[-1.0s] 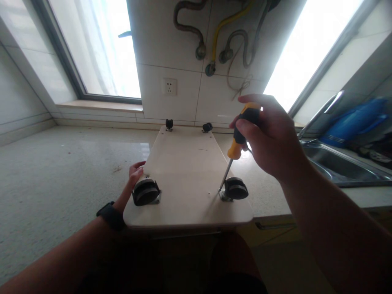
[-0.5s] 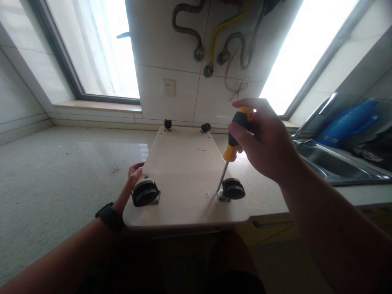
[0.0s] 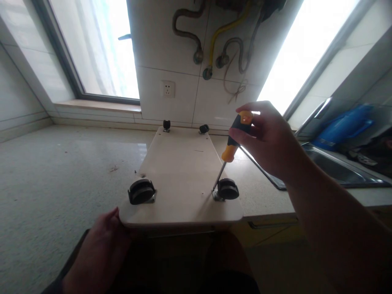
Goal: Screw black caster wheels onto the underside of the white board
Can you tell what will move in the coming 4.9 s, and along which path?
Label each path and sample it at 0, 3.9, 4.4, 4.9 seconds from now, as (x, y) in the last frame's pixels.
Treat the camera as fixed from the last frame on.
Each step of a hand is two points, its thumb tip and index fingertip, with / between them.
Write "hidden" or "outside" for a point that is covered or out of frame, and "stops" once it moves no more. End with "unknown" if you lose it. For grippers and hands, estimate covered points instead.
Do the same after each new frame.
orange and black screwdriver: (230, 151) (222, 151) (226, 156) (216, 156)
small metal screw: (213, 192) (205, 192) (204, 194) (202, 195)
right hand: (228, 134)/(236, 114) (225, 135)/(217, 111) (215, 139)/(230, 128) (220, 139)/(211, 109)

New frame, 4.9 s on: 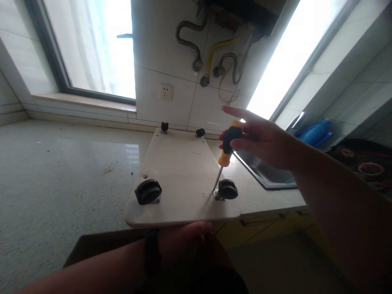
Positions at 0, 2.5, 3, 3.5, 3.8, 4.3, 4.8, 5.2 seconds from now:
right hand: (231, 142)/(221, 116) (228, 136)/(227, 120) (225, 136)/(247, 145) (238, 143)/(225, 130) (228, 141)/(230, 131) (231, 135)/(226, 119) (226, 132)/(227, 125) (229, 141)/(230, 127)

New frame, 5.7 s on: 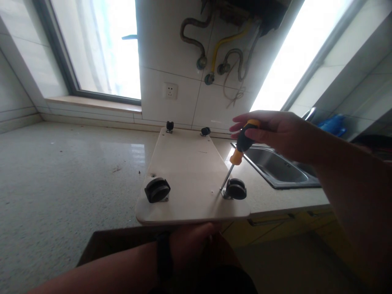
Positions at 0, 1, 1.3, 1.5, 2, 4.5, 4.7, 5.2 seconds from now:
orange and black screwdriver: (237, 155) (287, 147) (251, 180) (254, 185) (252, 185) (247, 225) (247, 221) (257, 225)
small metal screw: (140, 173) (140, 173) (140, 173) (140, 173) (140, 173) (139, 174) (139, 161) hidden
left hand: (218, 224)/(220, 236) (217, 224)/(220, 238) (219, 223)/(224, 226) (218, 222)/(222, 233) (217, 226)/(221, 237) (143, 172)/(140, 174) (142, 160)/(139, 164) (187, 196)/(183, 196)
right hand: (241, 131)/(234, 123) (299, 103)/(294, 97) (232, 191)/(236, 172) (238, 189)/(234, 177) (239, 188)/(228, 177) (257, 233)/(263, 220) (249, 231)/(265, 217) unknown

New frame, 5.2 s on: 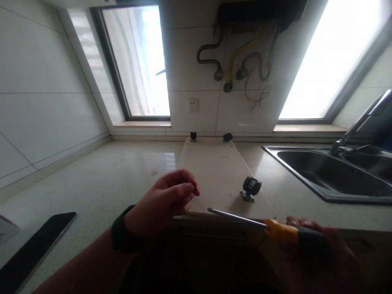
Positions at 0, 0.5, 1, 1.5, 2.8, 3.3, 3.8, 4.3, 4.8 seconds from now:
orange and black screwdriver: (280, 232) (290, 237) (292, 238) (293, 239) (291, 238) (315, 233) (304, 204) (293, 172) (285, 172)
small metal screw: (198, 189) (211, 207) (212, 207) (212, 206) (214, 207) (221, 200) (233, 199) (252, 197) (249, 196)
left hand: (195, 186)/(194, 188) (209, 203)/(208, 204) (212, 205)/(209, 205) (211, 206)/(210, 206) (213, 208)/(212, 207) (215, 210)/(213, 197) (228, 243)/(230, 244) (214, 215)/(218, 239) (213, 214)/(218, 238)

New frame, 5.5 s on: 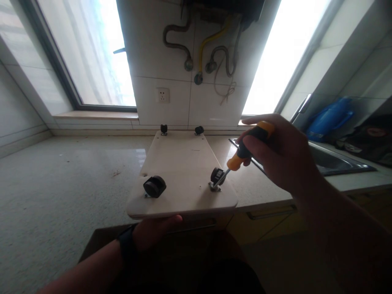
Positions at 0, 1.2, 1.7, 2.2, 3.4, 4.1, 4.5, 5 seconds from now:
orange and black screwdriver: (238, 159) (224, 151) (224, 152) (228, 154) (230, 151) (227, 152) (229, 152) (231, 153)
small metal screw: (214, 188) (213, 189) (213, 190) (221, 191) (226, 195) stops
left hand: (181, 214)/(180, 219) (180, 215)/(180, 219) (180, 217)/(182, 221) (215, 210)/(210, 212) (234, 162)/(235, 159) (236, 161)/(233, 158) (238, 164)/(226, 153) (236, 163)/(233, 156)
right hand: (243, 139)/(245, 123) (223, 128)/(216, 113) (219, 130)/(216, 114) (214, 135)/(232, 129) (227, 132)/(220, 115) (227, 128)/(217, 111) (220, 139)/(231, 124) (228, 143)/(225, 125)

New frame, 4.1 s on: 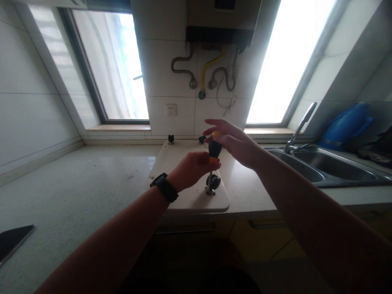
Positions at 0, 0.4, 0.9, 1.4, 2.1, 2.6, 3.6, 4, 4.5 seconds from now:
right hand: (210, 140)/(204, 127) (206, 148)/(216, 137) (211, 151)/(211, 137) (214, 148)/(207, 129) (214, 149)/(205, 128) (214, 152)/(201, 134) (211, 148)/(202, 136) (208, 150)/(214, 141) (204, 148)/(218, 140)

